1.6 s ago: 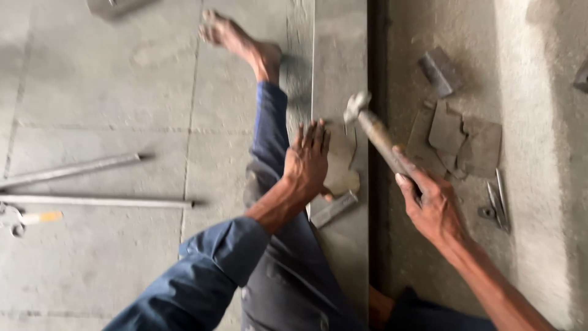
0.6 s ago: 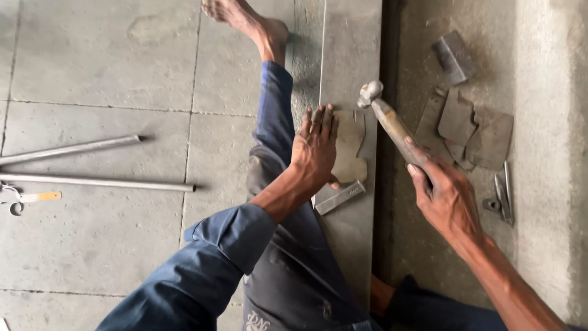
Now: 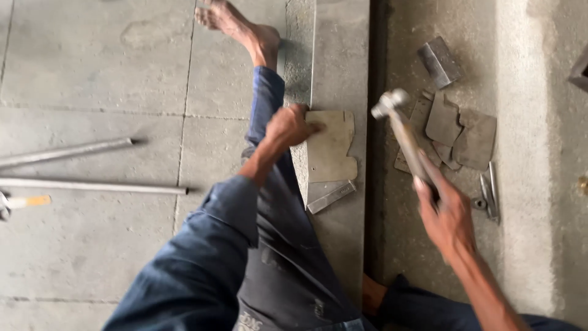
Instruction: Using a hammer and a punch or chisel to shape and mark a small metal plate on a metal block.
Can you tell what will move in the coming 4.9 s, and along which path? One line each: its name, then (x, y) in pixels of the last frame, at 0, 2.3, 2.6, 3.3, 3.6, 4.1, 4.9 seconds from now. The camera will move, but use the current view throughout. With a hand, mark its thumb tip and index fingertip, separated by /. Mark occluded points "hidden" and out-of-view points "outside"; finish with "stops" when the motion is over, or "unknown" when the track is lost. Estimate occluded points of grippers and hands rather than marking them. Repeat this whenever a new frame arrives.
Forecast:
ball-peen hammer with wooden handle: (409, 145) (461, 256) (447, 249) (447, 249) (447, 249) (465, 240) (492, 227)
small notched metal plate: (331, 146) (309, 151) (321, 131) (330, 164) (324, 165) (309, 155) (309, 155)
short steel chisel: (332, 198) hidden hidden (258, 203) (235, 161) (320, 143) (318, 149)
right hand: (419, 187)/(424, 158) (431, 249)/(419, 235) (447, 256)/(446, 251) (353, 181)/(349, 153) (340, 191)/(346, 163) (384, 202)/(388, 176) (463, 233)/(469, 226)

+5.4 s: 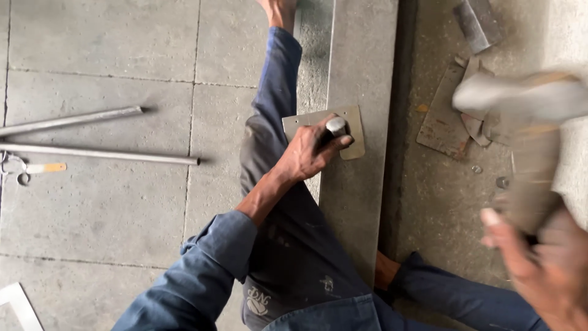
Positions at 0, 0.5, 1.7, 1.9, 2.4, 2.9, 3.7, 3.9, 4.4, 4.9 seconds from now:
ball-peen hammer with wooden handle: (531, 161) (535, 240) (418, 162) (461, 171) (478, 185) (446, 181) (531, 247) (445, 192) (469, 203) (490, 172)
short steel chisel: (334, 131) (337, 134) (341, 143) (323, 130) (339, 126) (342, 142) (355, 136) (337, 137) (341, 129) (344, 130)
left hand: (348, 140)/(343, 135) (349, 141)/(343, 133) (351, 150)/(347, 130) (339, 137)/(335, 135) (354, 135)/(347, 114) (353, 148)/(350, 129) (364, 143)/(355, 133) (351, 145)/(345, 132) (354, 141)/(344, 139) (358, 141)/(349, 140)
right hand: (496, 216)/(502, 217) (570, 232)/(559, 235) (453, 213)/(466, 206) (463, 218)/(484, 213) (479, 237)/(490, 228) (464, 222)/(474, 214) (477, 228)/(483, 217) (455, 236)/(475, 229) (471, 249)/(494, 253) (479, 226)/(499, 229)

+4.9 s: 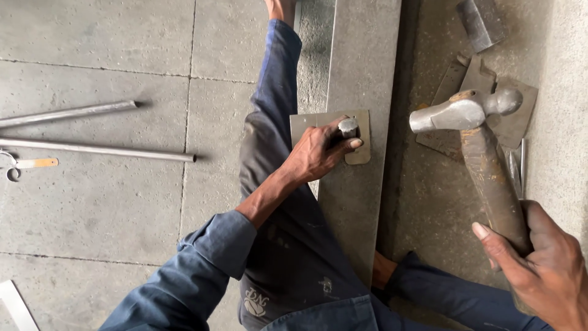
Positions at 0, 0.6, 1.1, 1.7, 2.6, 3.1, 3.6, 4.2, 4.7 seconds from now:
ball-peen hammer with wooden handle: (492, 175) (550, 255) (457, 204) (435, 193) (370, 259) (370, 259) (370, 259) (398, 248) (513, 229)
small notched metal plate: (331, 136) (331, 136) (331, 136) (331, 136) (331, 136) (376, 130) (369, 154) (372, 158) (372, 158)
short steel chisel: (345, 131) (354, 148) (347, 133) (333, 126) (377, 105) (328, 130) (321, 125) (345, 117) (342, 112)
left hand: (360, 143)/(351, 141) (361, 156)/(355, 144) (356, 144)/(350, 122) (350, 131)/(345, 125) (387, 106)/(379, 110) (335, 131)/(332, 129) (339, 126)/(337, 125) (356, 125)/(346, 126) (354, 123)/(342, 123)
right hand: (479, 229)/(499, 231) (457, 232)/(474, 221) (458, 248)/(481, 254) (442, 223)/(458, 201) (407, 239)/(404, 228) (384, 170)/(393, 180) (391, 164)/(398, 178) (399, 277)/(416, 261) (464, 233)/(471, 230)

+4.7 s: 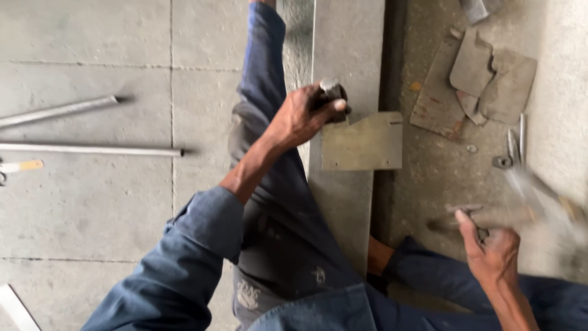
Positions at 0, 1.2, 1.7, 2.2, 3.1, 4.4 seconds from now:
ball-peen hammer with wooden handle: (514, 213) (480, 196) (480, 184) (568, 262) (492, 195) (438, 154)
short steel chisel: (332, 97) (340, 104) (341, 102) (350, 106) (346, 106) (330, 107)
left hand: (344, 108)/(332, 109) (353, 114)/(342, 115) (354, 113)/(342, 112) (356, 121)/(352, 106) (356, 119)/(349, 98) (347, 119)/(340, 108)
right hand: (463, 217)/(471, 214) (471, 237)/(483, 237) (471, 229)/(482, 228) (545, 226)/(544, 213) (476, 240)/(487, 242) (445, 200)/(468, 196)

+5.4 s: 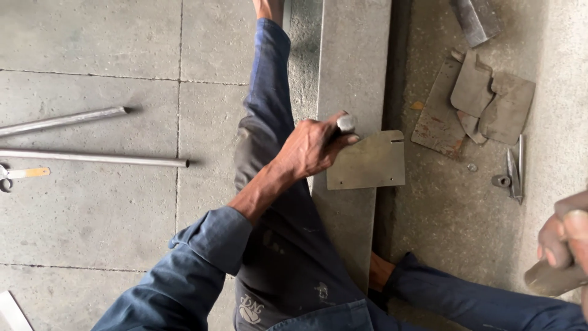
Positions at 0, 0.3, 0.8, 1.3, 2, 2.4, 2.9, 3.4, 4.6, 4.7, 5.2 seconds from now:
ball-peen hammer with wooden handle: (556, 274) (426, 152) (412, 188) (460, 212) (560, 294) (449, 229) (448, 256) (448, 279) (391, 192) (382, 184) (381, 185)
small notched metal plate: (367, 162) (367, 162) (353, 193) (379, 203) (379, 203) (379, 203) (379, 203) (355, 175) (325, 131) stops
short steel chisel: (344, 128) (348, 138) (316, 135) (330, 138) (350, 146) (316, 152) (414, 240) (472, 233) stops
left hand: (355, 140)/(348, 123) (350, 152)/(350, 128) (328, 143)/(327, 128) (340, 153)/(336, 132) (347, 156)/(349, 142) (333, 158)/(329, 150) (404, 221)/(381, 212) (318, 177)/(311, 171) (330, 152)/(310, 100) stops
right hand: (554, 225)/(549, 243) (430, 187)/(451, 182) (390, 205)/(404, 202) (436, 240)/(448, 238) (486, 228)/(490, 232) (445, 256)/(455, 250) (451, 235)/(439, 240) (451, 267)/(460, 254) (404, 211)/(395, 186) (404, 213)/(395, 187) (398, 215)/(391, 188)

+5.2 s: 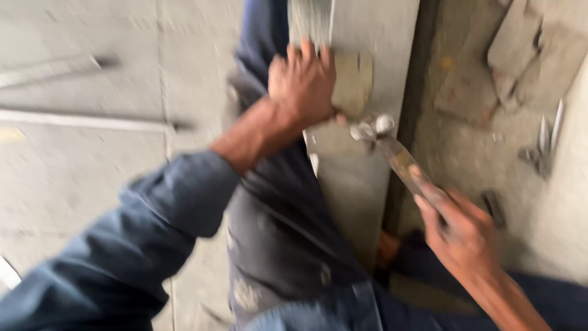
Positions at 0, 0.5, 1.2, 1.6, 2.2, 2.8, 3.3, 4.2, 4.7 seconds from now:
ball-peen hammer with wooden handle: (407, 168) (428, 176) (462, 192) (456, 200) (459, 209) (435, 188) (442, 128) (426, 105) (482, 144)
small notched metal plate: (342, 103) (352, 104) (360, 132) (392, 110) (361, 108) (361, 95) (368, 126) (359, 96) (390, 109)
left hand: (344, 124)/(321, 58) (347, 122)/(326, 55) (356, 117)/(335, 55) (368, 127)/(352, 47) (340, 122)/(319, 42) (338, 97)/(326, 62) (356, 195)/(363, 152) (356, 178)/(365, 139) (361, 157)/(365, 81)
right hand: (425, 205)/(421, 174) (439, 211)/(441, 183) (469, 218)/(472, 191) (465, 234)/(472, 205) (466, 231)/(477, 207) (448, 211)/(451, 183) (456, 167)/(456, 132) (445, 145)/(441, 114) (485, 163)/(493, 130)

